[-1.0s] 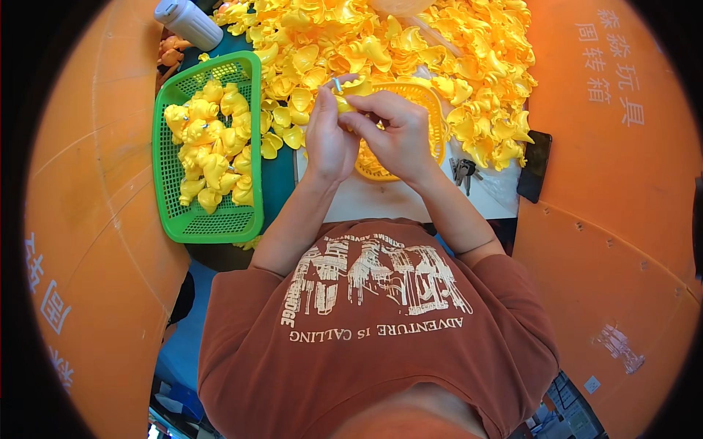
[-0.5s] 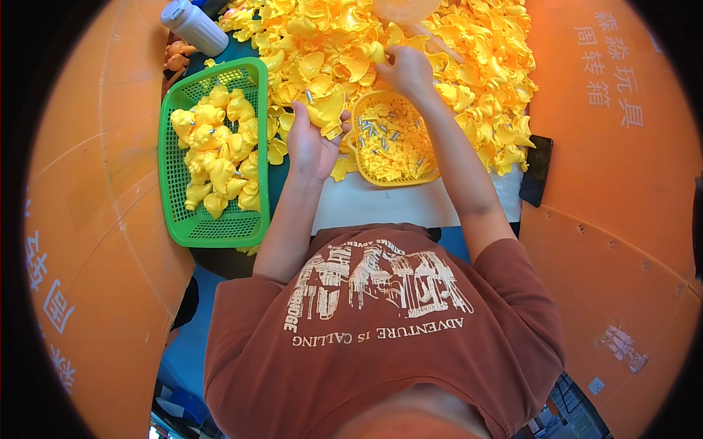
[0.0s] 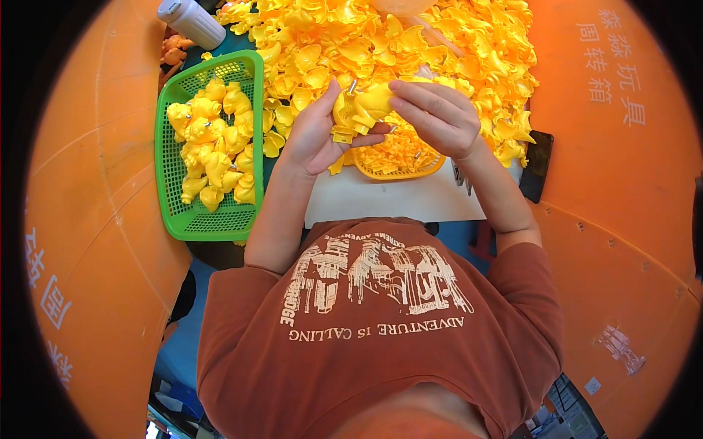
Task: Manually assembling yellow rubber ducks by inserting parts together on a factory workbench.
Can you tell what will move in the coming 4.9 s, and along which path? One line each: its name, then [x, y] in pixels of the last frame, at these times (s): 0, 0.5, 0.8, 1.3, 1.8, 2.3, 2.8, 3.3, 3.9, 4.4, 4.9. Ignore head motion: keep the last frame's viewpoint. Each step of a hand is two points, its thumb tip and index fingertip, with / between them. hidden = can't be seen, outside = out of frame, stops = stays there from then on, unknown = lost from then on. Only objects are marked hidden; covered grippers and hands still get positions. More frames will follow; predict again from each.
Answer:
yellow duck half-shell with metal pin: [347, 115] [351, 116] [349, 118] [351, 121] [363, 112] [374, 115] [375, 112] [378, 103] [331, 98] [186, 111] [186, 111]
yellow duck half-shell: [375, 101] [381, 102] [369, 111] [364, 114] [369, 117] [376, 122] [378, 118] [382, 106] [335, 100] [187, 114] [187, 114]
left hand: [329, 82]/[374, 91] [330, 80]/[371, 89] [330, 79]/[372, 92] [326, 78]/[366, 95] [349, 105]/[367, 92] [381, 141]/[372, 100] [375, 128]/[367, 91] [373, 105]/[360, 77] [306, 97]/[319, 86] [291, 81]/[308, 75] [351, 91]/[349, 83]
right hand: [408, 104]/[400, 99] [392, 118]/[389, 89] [402, 122]/[399, 102] [395, 124]/[385, 97] [373, 148]/[378, 96] [407, 106]/[388, 91] [402, 102]/[391, 85] [403, 83]/[378, 93] [369, 90]/[366, 87] [463, 90]/[468, 77] [401, 93]/[397, 78]

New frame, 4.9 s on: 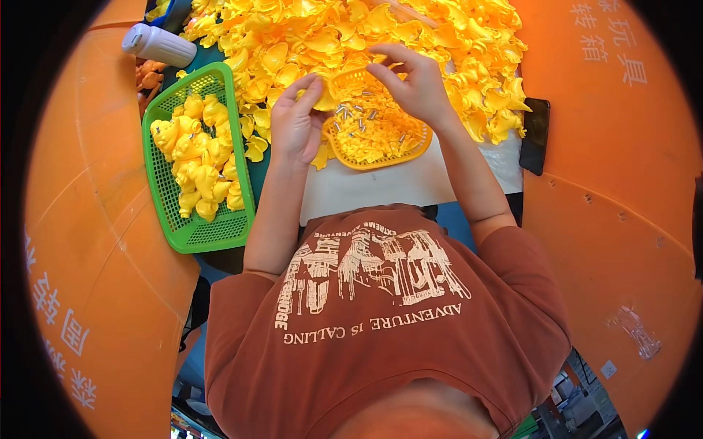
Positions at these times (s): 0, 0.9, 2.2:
yellow duck half-shell: [323, 97] [311, 96] [342, 111]
left hand: [318, 85]/[317, 77] [313, 89]/[305, 83] [350, 103]/[353, 93]
right hand: [372, 78]/[366, 63] [375, 97]/[375, 90] [367, 96]/[362, 90]

